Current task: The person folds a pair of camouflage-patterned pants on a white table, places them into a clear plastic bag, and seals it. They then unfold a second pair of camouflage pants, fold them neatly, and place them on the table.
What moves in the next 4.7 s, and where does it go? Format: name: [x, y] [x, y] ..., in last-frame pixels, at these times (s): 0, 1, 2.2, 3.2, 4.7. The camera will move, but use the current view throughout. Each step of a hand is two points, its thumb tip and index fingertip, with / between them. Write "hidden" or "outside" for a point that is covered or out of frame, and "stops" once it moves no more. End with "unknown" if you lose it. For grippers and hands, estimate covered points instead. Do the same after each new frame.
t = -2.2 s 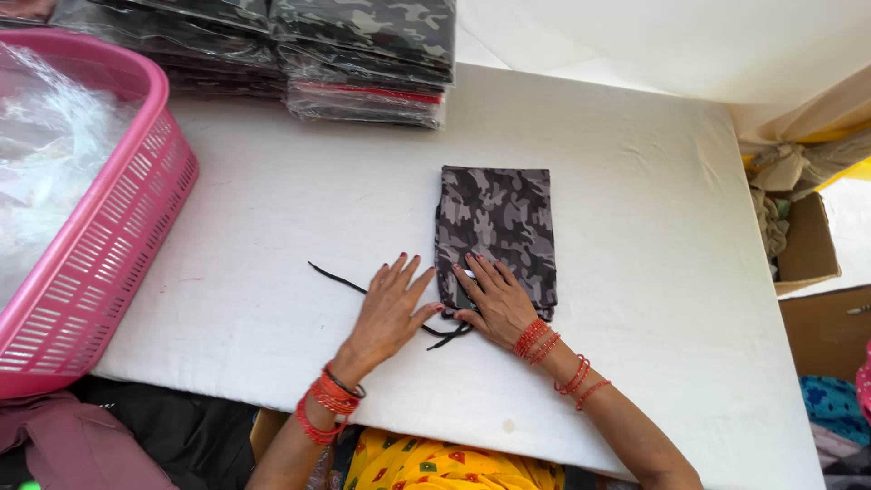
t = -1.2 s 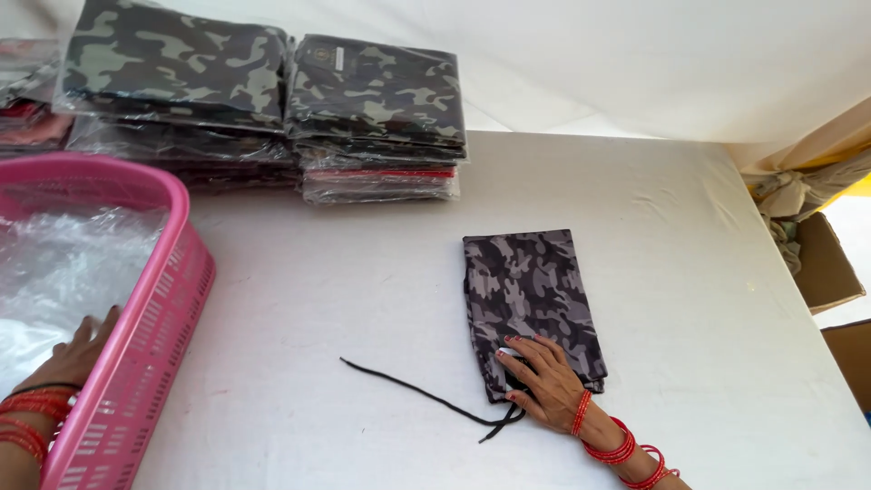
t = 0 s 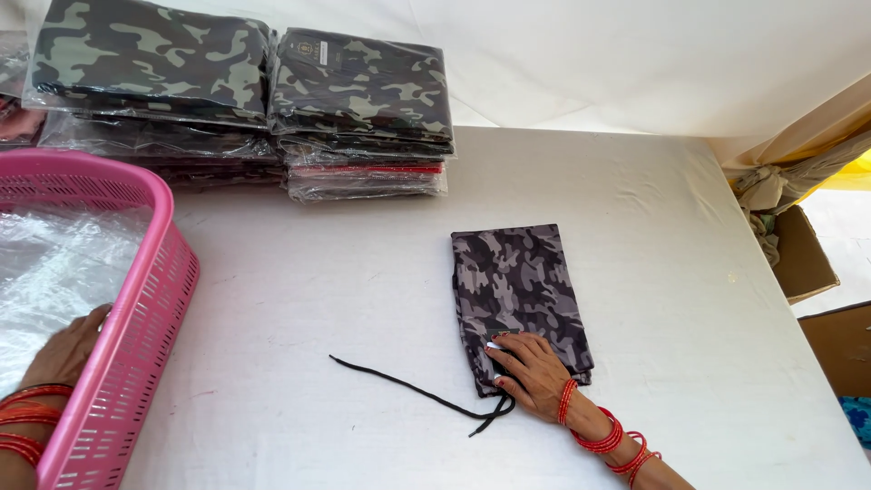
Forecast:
grey-purple camouflage pants: [520, 308] [520, 308] [517, 310] [542, 314] [599, 340]
clear plastic bag: hidden [11, 240] [361, 328] [361, 328] [307, 294]
left hand: [129, 350]/[121, 316] [17, 263]/[11, 269] [499, 376]/[468, 338] [571, 392]/[545, 333] [299, 247]/[315, 237]
right hand: [497, 377]/[488, 347] [498, 380]/[490, 351] [574, 328]/[588, 319] [560, 375]/[578, 340] [644, 381]/[646, 357]

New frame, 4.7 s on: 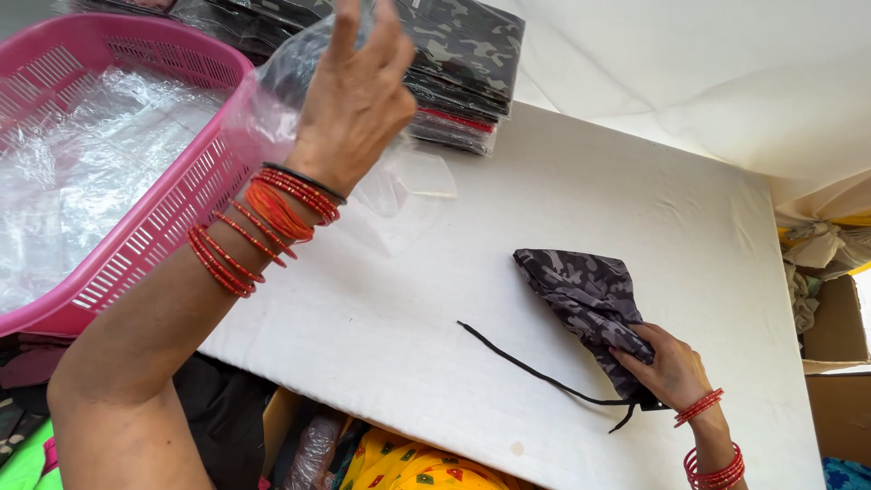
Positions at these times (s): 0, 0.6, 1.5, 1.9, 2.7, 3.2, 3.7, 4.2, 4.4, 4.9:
grey-purple camouflage pants: [588, 310] [593, 308] [590, 312] [589, 311] [588, 302] [586, 306] [587, 303] [587, 302] [611, 299] [531, 266]
clear plastic bag: [333, 143] [395, 224] [398, 236] [391, 209] [359, 81] [379, 81] [407, 217] [400, 243] stops
left hand: [339, 110]/[354, 104] [499, 269]/[487, 271] [481, 328]/[462, 298] [413, 276]/[419, 266] [451, 261]/[440, 265] [403, 187]/[393, 153] [455, 257]/[428, 262] [470, 305]/[457, 278] [465, 296]/[458, 287] [455, 290]/[456, 288]
right hand: [615, 354]/[626, 337] [615, 358]/[627, 337] [616, 362]/[631, 342] [617, 363]/[630, 342] [611, 356]/[623, 335] [610, 360]/[624, 342] [611, 361]/[626, 342] [615, 355]/[627, 333] [644, 335]/[652, 309] [592, 305]/[579, 267]

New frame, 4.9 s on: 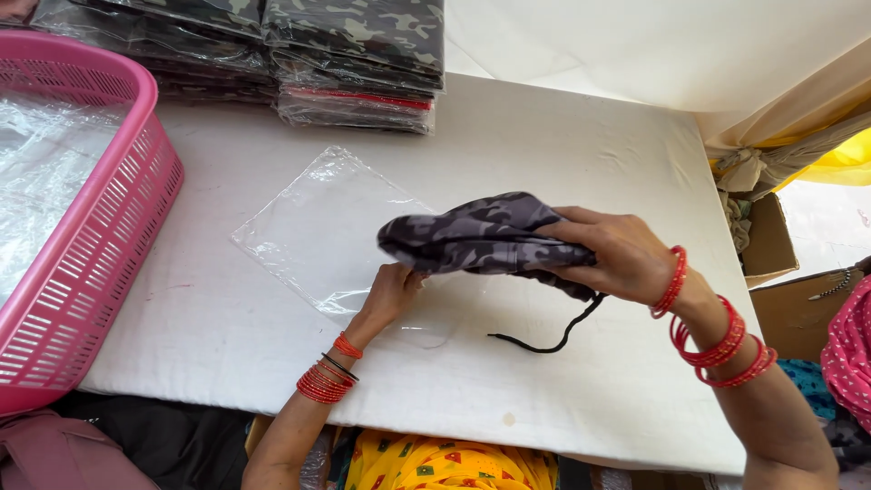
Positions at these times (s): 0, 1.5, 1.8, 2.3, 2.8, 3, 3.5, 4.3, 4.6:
grey-purple camouflage pants: [490, 242] [504, 286] [488, 309] [488, 281] [483, 276] [484, 269] [482, 267] [469, 290] [463, 286]
clear plastic bag: [347, 242] [343, 270] [350, 261] [339, 261] [338, 268] [337, 269] [342, 261] [343, 254] [336, 226]
left hand: [419, 277]/[419, 274] [430, 311]/[440, 258] [429, 307]/[442, 256] [417, 311]/[442, 252] [423, 267]/[437, 231] [420, 260]/[430, 216] [427, 272]/[448, 222] [416, 267]/[436, 232] [433, 271]/[442, 238]
right hand: [555, 270]/[537, 235] [558, 313]/[547, 288] [554, 344]/[527, 336] [536, 300]/[523, 296] [533, 280]/[496, 267] [521, 286]/[485, 288] [531, 271]/[521, 243] [519, 301]/[504, 262] [502, 305]/[489, 268]

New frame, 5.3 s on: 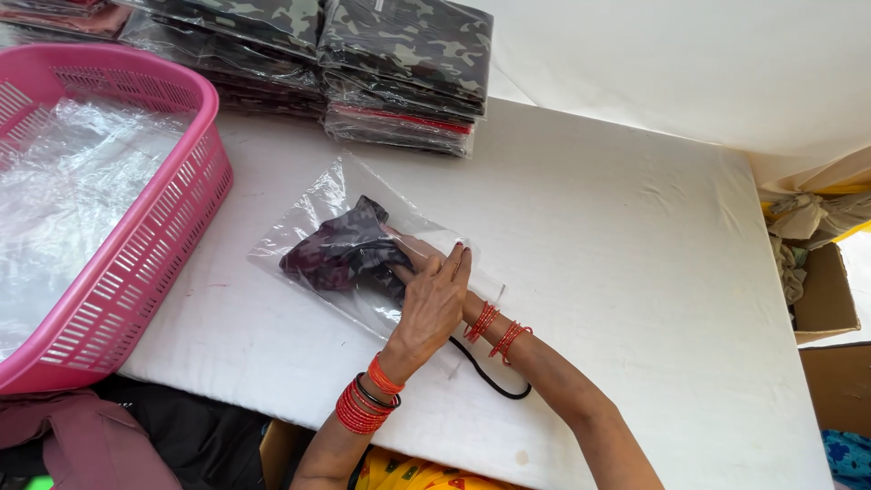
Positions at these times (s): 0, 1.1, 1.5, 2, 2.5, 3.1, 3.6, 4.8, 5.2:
grey-purple camouflage pants: [357, 253] [401, 289] [412, 281] [418, 275] [412, 278] [407, 280] [381, 259] [362, 242] [366, 238]
left hand: [451, 290]/[462, 250] [448, 311]/[459, 280] [455, 298]/[470, 269] [452, 300]/[469, 273] [453, 308]/[464, 276] [450, 310]/[464, 276] [452, 309]/[463, 272] [442, 295]/[446, 265] [434, 285]/[437, 263]
right hand: [395, 279]/[397, 261] [492, 318]/[494, 296] [497, 293]/[503, 263] [468, 317]/[463, 302] [494, 297]/[514, 271] [475, 303]/[495, 274] [449, 287]/[467, 252] [467, 273]/[453, 266] [465, 327]/[444, 275]

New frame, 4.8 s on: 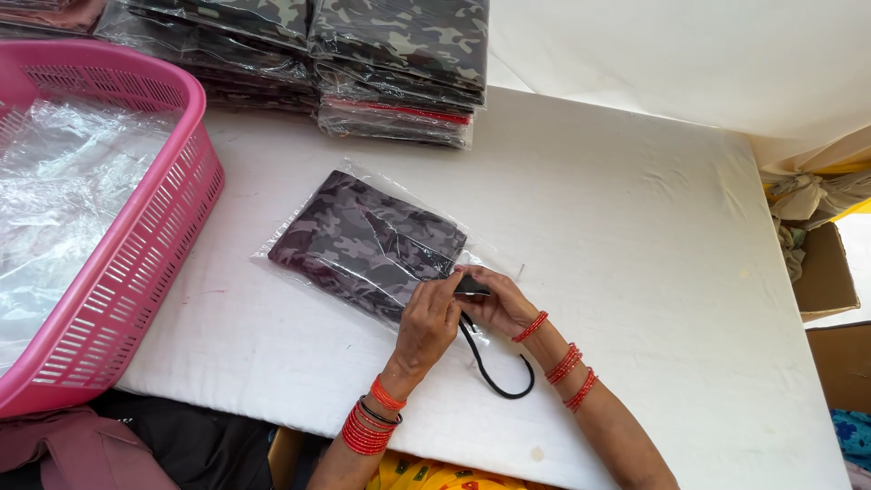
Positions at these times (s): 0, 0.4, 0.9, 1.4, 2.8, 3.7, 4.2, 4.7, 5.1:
grey-purple camouflage pants: [367, 246] [372, 243] [373, 242] [367, 238] [375, 244] [367, 247] [456, 252] stops
clear plastic bag: [384, 259] [387, 254] [389, 254] [384, 252] [391, 257] [385, 261] [470, 277] stops
left hand: [451, 299]/[457, 268] [444, 289]/[447, 267] [449, 292]/[453, 272] [467, 311]/[477, 297] [461, 295]/[456, 285] [467, 305]/[467, 300] [513, 341]/[516, 334] [507, 343]/[513, 332] [503, 348]/[512, 337]
right hand: [475, 274]/[460, 268] [477, 330]/[452, 277] [454, 272]/[450, 271] [389, 316]/[385, 297] [485, 297]/[483, 290] [472, 250]/[456, 221] [549, 340]/[532, 313] [516, 325]/[504, 309] [498, 290]/[484, 273]

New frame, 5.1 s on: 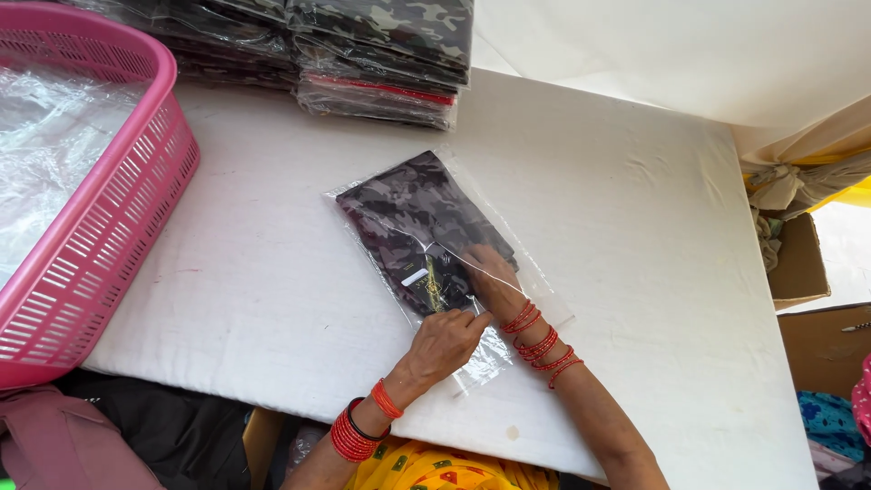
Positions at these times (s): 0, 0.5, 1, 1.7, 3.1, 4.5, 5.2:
grey-purple camouflage pants: [425, 234] [427, 234] [426, 235] [437, 247] [428, 286] [448, 307] [450, 301]
clear plastic bag: [442, 261] [440, 258] [438, 259] [445, 266] [426, 289] [446, 305] [446, 301]
left hand: [474, 329]/[483, 318] [448, 364]/[452, 349] [422, 330]/[375, 286] [410, 346]/[401, 292] [383, 307]/[368, 269] [422, 308]/[415, 267] [452, 296]/[462, 261]
right hand: [471, 272]/[457, 255] [565, 319]/[542, 313] [526, 267]/[531, 242] [546, 287]/[541, 259] [411, 399]/[411, 390] [473, 293]/[463, 260] [472, 334]/[466, 296]

